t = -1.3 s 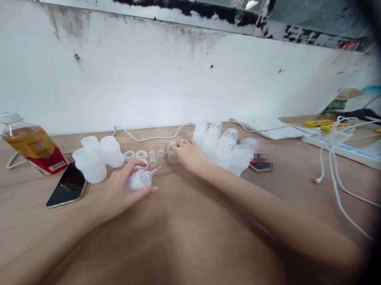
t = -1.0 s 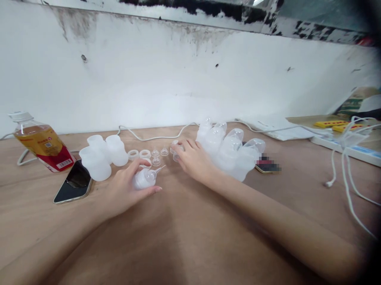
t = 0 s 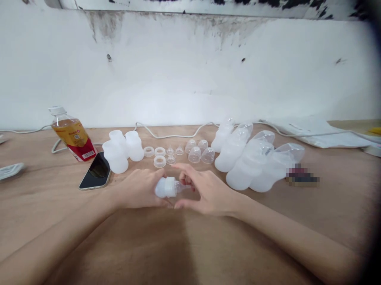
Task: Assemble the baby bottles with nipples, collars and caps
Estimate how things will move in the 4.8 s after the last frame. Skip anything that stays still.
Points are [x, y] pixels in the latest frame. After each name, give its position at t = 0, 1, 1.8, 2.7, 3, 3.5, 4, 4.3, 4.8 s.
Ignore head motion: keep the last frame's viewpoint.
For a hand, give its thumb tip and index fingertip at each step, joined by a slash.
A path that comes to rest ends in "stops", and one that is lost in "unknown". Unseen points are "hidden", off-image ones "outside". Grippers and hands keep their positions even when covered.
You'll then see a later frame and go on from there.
frosted baby bottle body: [161, 188] [141, 170] [134, 154] stops
white collar ring: [170, 187] [176, 173] [176, 177] [174, 178] [170, 181] [153, 170] [153, 167] [153, 168] [153, 165]
clear silicone nipple: [180, 187] [183, 175] [183, 176] [180, 175] [174, 179] [182, 163] hidden hidden hidden
left hand: [174, 202]/[166, 180] [145, 169]/[142, 159] [138, 137]/[135, 129] [157, 144]/[156, 134] [175, 186]/[173, 176] [150, 173]/[153, 164] [149, 168]/[151, 163] [147, 168]/[149, 164] [149, 164]/[151, 160]
right hand: [177, 192]/[170, 178] [187, 179]/[180, 172] [184, 180]/[178, 173] [179, 179]/[178, 173] [174, 178]/[173, 178] [183, 162]/[186, 159] [154, 150]/[153, 151] [154, 158]/[152, 154] [162, 151]/[153, 149]

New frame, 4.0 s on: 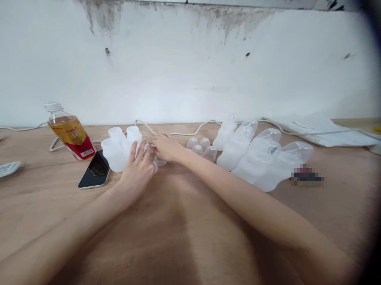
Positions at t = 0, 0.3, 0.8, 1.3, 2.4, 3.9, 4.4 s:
frosted baby bottle body: [246, 168] [246, 168] [246, 168] [246, 168] [246, 168] [147, 200] [165, 195]
clear dome cap: [268, 149] [268, 149] [268, 149] [268, 149] [268, 149] [193, 197] [185, 194]
left hand: [149, 167]/[151, 162] [148, 167]/[149, 163] [149, 163]/[151, 158] [164, 169]/[169, 167] [182, 148]/[183, 150] [179, 211]/[184, 190] [179, 207]/[175, 184]
right hand: [154, 148]/[153, 149] [155, 156]/[152, 152] [163, 149]/[153, 147] [195, 179]/[184, 174] [187, 183]/[181, 171] [174, 211]/[185, 193] [179, 208]/[181, 191]

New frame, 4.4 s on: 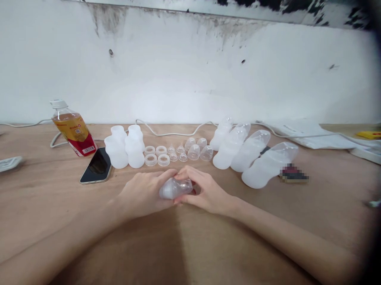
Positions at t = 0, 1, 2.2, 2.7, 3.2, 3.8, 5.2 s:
frosted baby bottle body: [165, 190] [156, 183] [163, 185] [159, 187] [118, 175] [111, 165] [112, 166]
white collar ring: [173, 188] [167, 182] [175, 183] [175, 188] [179, 173] [178, 180] [166, 171]
clear silicone nipple: [182, 187] [176, 181] [183, 183] [184, 188] [186, 175] [187, 180] [178, 168]
clear dome cap: [184, 187] [200, 159] stops
left hand: [178, 199]/[175, 179] [167, 190]/[169, 170] [170, 195]/[165, 177] [166, 202]/[165, 180] [125, 176]/[119, 162] [119, 173]/[100, 154] [165, 177]/[164, 167]
right hand: [178, 199]/[180, 184] [192, 165]/[191, 158] [182, 179]/[180, 182] [188, 191]/[191, 197] [188, 181]/[184, 174] [186, 186]/[182, 177] [182, 168]/[178, 161]

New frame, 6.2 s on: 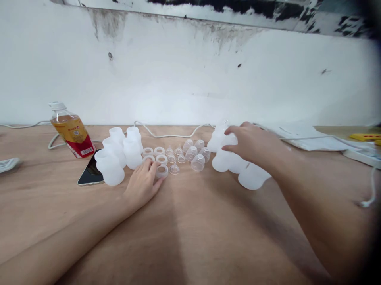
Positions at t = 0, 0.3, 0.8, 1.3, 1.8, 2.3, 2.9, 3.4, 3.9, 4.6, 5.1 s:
frosted baby bottle body: [225, 155] [187, 183] [170, 189] [165, 189] [161, 181] [160, 179] [163, 185] [164, 188] [150, 178] [131, 166] [131, 165]
white collar ring: hidden [208, 167] [179, 186] [174, 189] [171, 180] [170, 178] [171, 182] [172, 186] [181, 170] [173, 197] [168, 196]
clear silicone nipple: hidden hidden hidden [184, 189] [180, 178] [179, 175] [178, 182] [183, 176] [189, 169] [175, 193] [171, 192]
clear dome cap: [228, 150] [221, 162] [187, 182] [211, 172] [210, 167] [209, 164] stops
left hand: [163, 176]/[161, 166] [187, 192]/[182, 163] [184, 197]/[180, 175] [184, 204]/[184, 170] [179, 190]/[179, 164] [177, 188]/[177, 163] [172, 191]/[170, 165] [174, 198]/[172, 167] [166, 185]/[159, 170] [136, 166]/[133, 150] [176, 202]/[173, 184]
right hand: [228, 145]/[230, 135] [200, 170]/[211, 159] [175, 186]/[179, 183] [212, 181]/[208, 172] unknown

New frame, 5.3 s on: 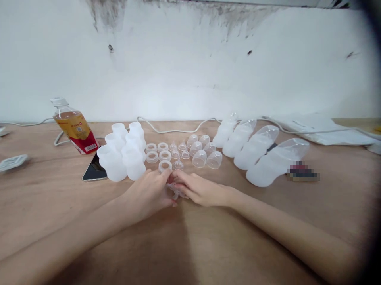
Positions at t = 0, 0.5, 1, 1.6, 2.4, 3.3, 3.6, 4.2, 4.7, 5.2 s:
frosted baby bottle body: [266, 169] [266, 169] [266, 169] [266, 169] [186, 197] [159, 186] [161, 185] [172, 193] [170, 192] [173, 193]
white collar ring: [173, 190] [153, 168] stops
white collar ring: hidden hidden hidden hidden [207, 197] [168, 186] [169, 186] [181, 191] stops
clear silicone nipple: [178, 190] [190, 166] stops
clear silicone nipple: hidden hidden hidden hidden [219, 199] [177, 186] [179, 186] [188, 189] stops
clear dome cap: [296, 149] [296, 149] [296, 149] [296, 149] [224, 200] [213, 170] [210, 175] [207, 171] stops
left hand: [172, 199]/[170, 185] [151, 173]/[152, 177] [150, 172]/[155, 174] [152, 174]/[161, 172] [198, 218]/[190, 175] [182, 201]/[169, 180] [182, 198]/[169, 179] [174, 198]/[180, 179] [176, 200]/[180, 173] [178, 196]/[180, 172]
right hand: [176, 184]/[170, 182] [189, 168]/[192, 165] [189, 166]/[187, 157] [189, 167]/[189, 149] [204, 200]/[215, 186] [212, 183]/[205, 171] [208, 180]/[205, 164] [181, 191]/[180, 188] [185, 198]/[179, 181] [182, 191]/[176, 182]

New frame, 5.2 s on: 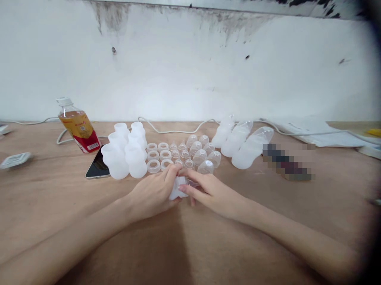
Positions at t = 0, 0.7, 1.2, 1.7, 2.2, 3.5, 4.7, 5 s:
frosted baby bottle body: [173, 189] [103, 182] [107, 174] stops
white collar ring: [182, 187] [178, 190] [178, 190] [178, 190] [165, 190] [166, 177] stops
clear silicone nipple: [190, 185] [180, 186] [181, 187] [180, 186] [168, 187] [181, 173] stops
left hand: [178, 192]/[180, 169] [116, 181]/[102, 166] [121, 175]/[106, 158] [122, 172]/[105, 154] [167, 199]/[168, 183] [165, 184]/[168, 180] [134, 142]/[138, 124] [142, 123]/[142, 120]
right hand: [183, 187]/[177, 179] [178, 197]/[176, 183] [180, 191]/[176, 184] [180, 191]/[176, 184] [167, 189]/[165, 187] [180, 176]/[180, 168] [149, 208]/[142, 200] [127, 197]/[127, 185]

